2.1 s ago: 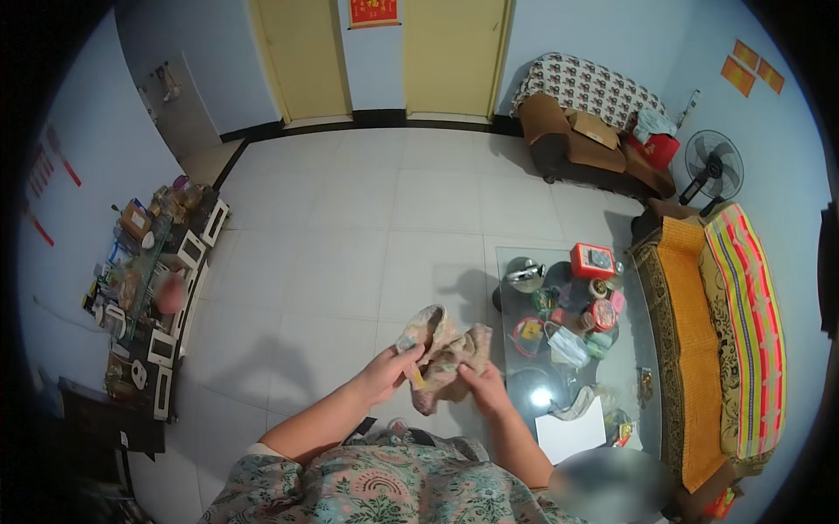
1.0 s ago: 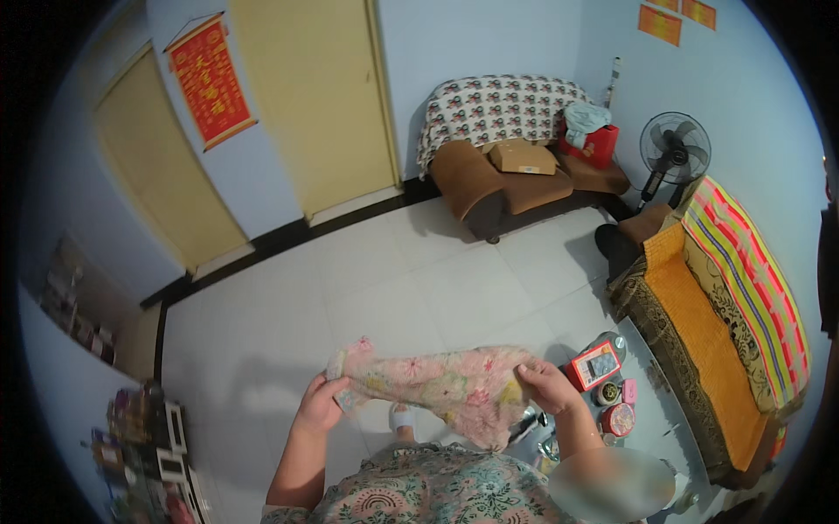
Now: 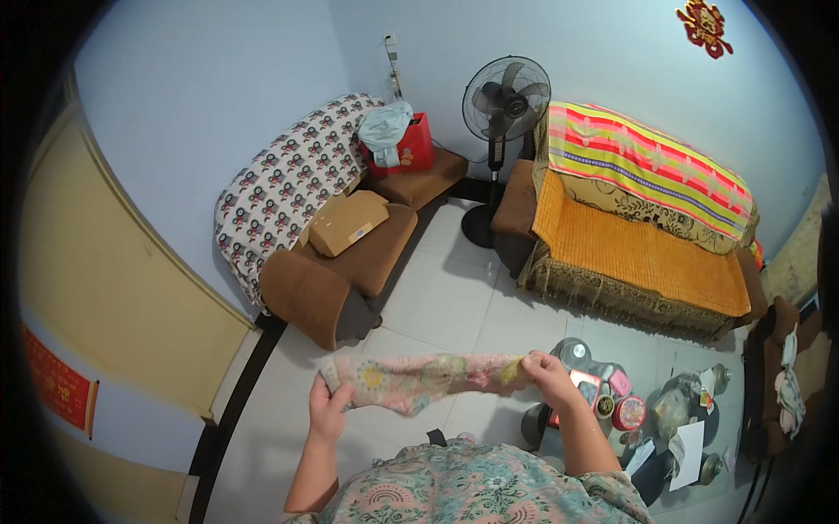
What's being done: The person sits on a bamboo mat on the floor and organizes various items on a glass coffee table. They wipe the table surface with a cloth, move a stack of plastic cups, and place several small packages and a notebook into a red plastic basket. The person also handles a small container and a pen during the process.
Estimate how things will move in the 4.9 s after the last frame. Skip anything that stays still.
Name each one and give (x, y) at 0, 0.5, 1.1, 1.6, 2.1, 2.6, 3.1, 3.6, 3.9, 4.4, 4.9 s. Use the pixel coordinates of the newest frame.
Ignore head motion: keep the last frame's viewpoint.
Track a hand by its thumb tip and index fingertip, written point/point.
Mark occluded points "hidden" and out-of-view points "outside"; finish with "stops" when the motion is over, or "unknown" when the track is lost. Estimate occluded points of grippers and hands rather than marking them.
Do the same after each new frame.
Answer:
pink floral cloth: (426, 377) (464, 292) (560, 270) (605, 304) (614, 325) (626, 325) (635, 367) (647, 378) stops
left hand: (351, 387)/(346, 365) (414, 250)/(414, 233) (550, 238)/(564, 237) (603, 267)/(612, 277) (641, 287)/(640, 304) (643, 305)/(644, 314) (662, 340)/(664, 346) (661, 295)/(659, 302) (697, 310)/(693, 312) (658, 283)/(650, 286) (632, 301)/(629, 304)
right hand: (524, 364)/(516, 364) (527, 291)/(519, 289) (577, 261)/(571, 258) (613, 292)/(618, 292) (628, 302)/(633, 312) (632, 291)/(643, 298) (631, 316)/(635, 327) (611, 305)/(600, 303) (664, 298)/(662, 297) (650, 285)/(649, 283) (632, 298)/(632, 300)

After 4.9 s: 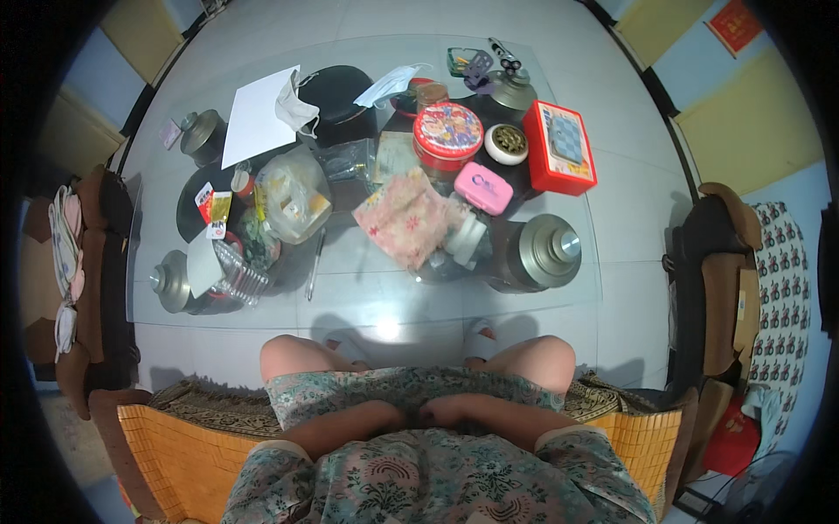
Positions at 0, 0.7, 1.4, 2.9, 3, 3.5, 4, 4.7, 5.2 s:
pink floral cloth: (406, 217) (404, 214) (433, 249) (497, 266) (500, 243) (505, 254) (466, 287) (505, 248) (466, 242)
pen: (316, 266) (316, 266) (314, 249) (323, 245) (329, 243) (330, 239) (322, 243) (312, 248) (295, 239)
left hand: (403, 431)/(401, 425) (332, 292)/(311, 271) (309, 272)/(311, 258) (313, 278)/(316, 264) (320, 275)/(322, 261) (321, 273)/(322, 257) unknown
right hand: (427, 427)/(419, 426) (404, 276)/(409, 247) (403, 289)/(400, 259) (469, 279)/(472, 255) (471, 246)/(477, 224) (473, 266)/(484, 238) (436, 311)/(441, 274) (476, 257)/(484, 230) (423, 238)/(452, 212)

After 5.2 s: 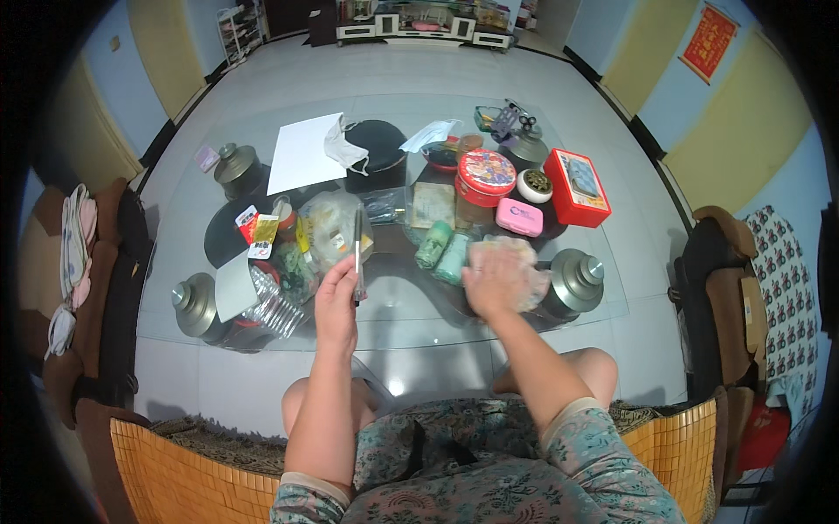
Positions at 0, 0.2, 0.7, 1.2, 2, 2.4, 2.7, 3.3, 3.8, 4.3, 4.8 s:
pink floral cloth: (507, 271) (433, 274) (607, 285) (556, 302) (533, 304) (533, 304) (533, 304) (535, 304) (523, 231) (559, 262) (544, 270)
pen: (358, 254) (355, 253) (366, 254) (383, 260) (392, 249) (378, 246) (373, 244) (373, 238) (380, 236) (386, 242) (391, 242)
small pink case: (519, 217) (519, 217) (519, 217) (519, 217) (519, 216) (514, 222) (500, 166) (486, 158) stops
left hand: (351, 272)/(356, 257) (348, 272)/(351, 257) (360, 272)/(364, 259) (374, 281)/(379, 268) (385, 266)/(389, 255) (373, 261)/(377, 250) (366, 260)/(370, 247) (366, 258)/(370, 245) (373, 257)/(379, 245) (379, 260)/(384, 249) (384, 260)/(388, 248)
right hand: (467, 271)/(491, 248) (399, 298)/(410, 266) (582, 277)/(592, 261) (529, 317)/(533, 291) (522, 242)/(534, 211) (522, 249)/(538, 220) (503, 194)/(523, 168) (512, 307)/(521, 273) (497, 218)/(517, 204) (538, 256)/(551, 233) (519, 267)/(535, 244)

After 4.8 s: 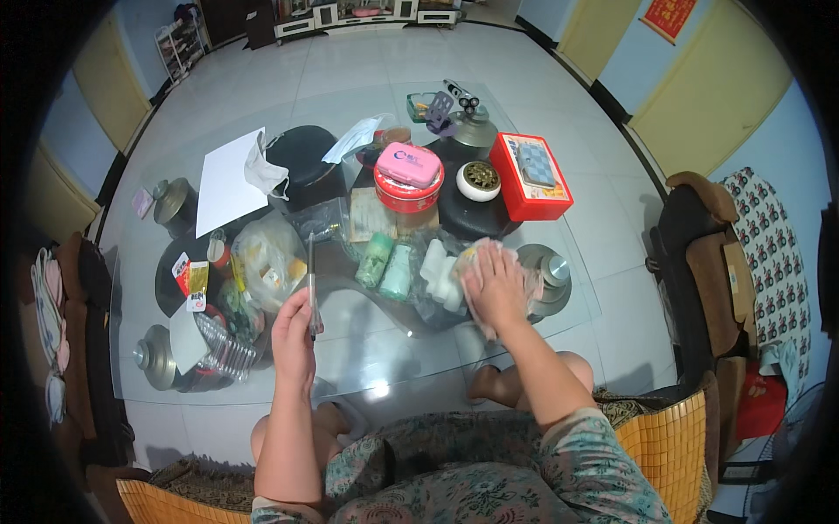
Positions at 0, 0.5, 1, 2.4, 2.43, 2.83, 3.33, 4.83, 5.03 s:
pink floral cloth: (497, 280) (497, 283) (487, 277) (488, 348) (495, 340) (573, 267) (437, 260) (332, 337) (344, 338)
pen: (312, 284) (315, 288) (312, 287) (304, 302) (305, 302) (289, 292) (271, 277) (196, 319) (198, 314)
left hand: (306, 308)/(311, 291) (311, 310)/(316, 293) (309, 309)/(316, 292) (298, 320)/(302, 303) (298, 323)/(301, 305) (285, 326)/(289, 306) (266, 298)/(272, 281) (204, 325)/(209, 305) (209, 322)/(213, 302)
right hand: (469, 278)/(485, 248) (466, 275)/(480, 246) (459, 269)/(480, 241) (460, 345)/(472, 307) (471, 339)/(483, 302) (556, 246)/(577, 238) (404, 254)/(430, 227) (318, 338)/(311, 309) (364, 273)/(366, 263)

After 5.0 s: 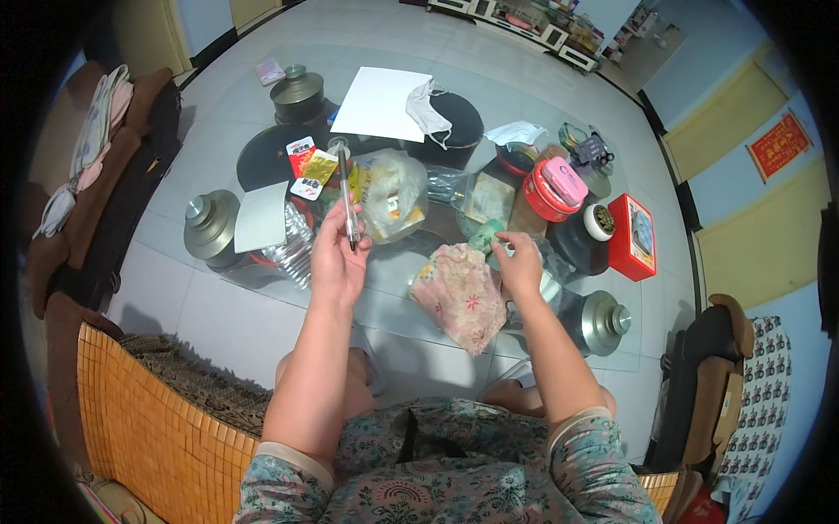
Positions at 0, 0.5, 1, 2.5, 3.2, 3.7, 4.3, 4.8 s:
pen: (347, 196) (362, 197) (382, 211) (407, 266) stops
left hand: (341, 211)/(350, 196) (353, 213)/(362, 198) (374, 221)/(384, 208) (507, 408)/(518, 378) (509, 418)/(524, 392) (506, 417)/(517, 397) (498, 412)/(508, 401) (494, 398)/(500, 388)
right hand: (492, 247)/(495, 240) (496, 237)/(497, 238) (551, 278)/(547, 291) (528, 397)/(520, 398) (522, 409)/(509, 403) (514, 404)/(503, 403) (510, 403)/(497, 403) (506, 395)/(487, 384)

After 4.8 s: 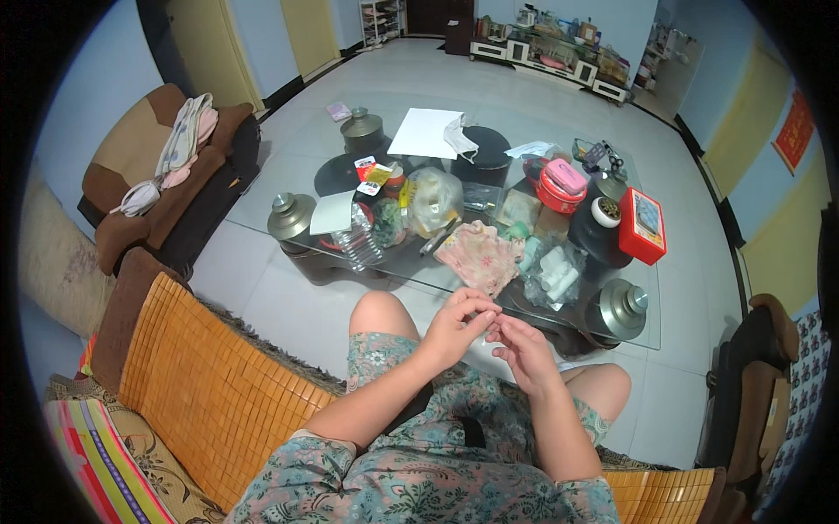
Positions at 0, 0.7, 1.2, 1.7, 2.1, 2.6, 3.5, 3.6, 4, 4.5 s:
left hand: (492, 317)/(497, 310) (478, 325)/(486, 311) (477, 335)/(490, 314) (472, 314)/(479, 308) (507, 275)/(511, 271) (565, 240)/(568, 229) (598, 232)/(602, 226) (604, 228)/(606, 225) (574, 159)/(574, 157) (556, 154)/(555, 149)
right hand: (506, 323)/(491, 316) (493, 317)/(479, 314) (492, 323)/(479, 320) (516, 304)/(504, 303) (545, 254)/(537, 251) (575, 237)/(570, 233) (603, 231)/(597, 228) (607, 231)/(601, 228) (605, 240)/(601, 238) (600, 246)/(596, 244)

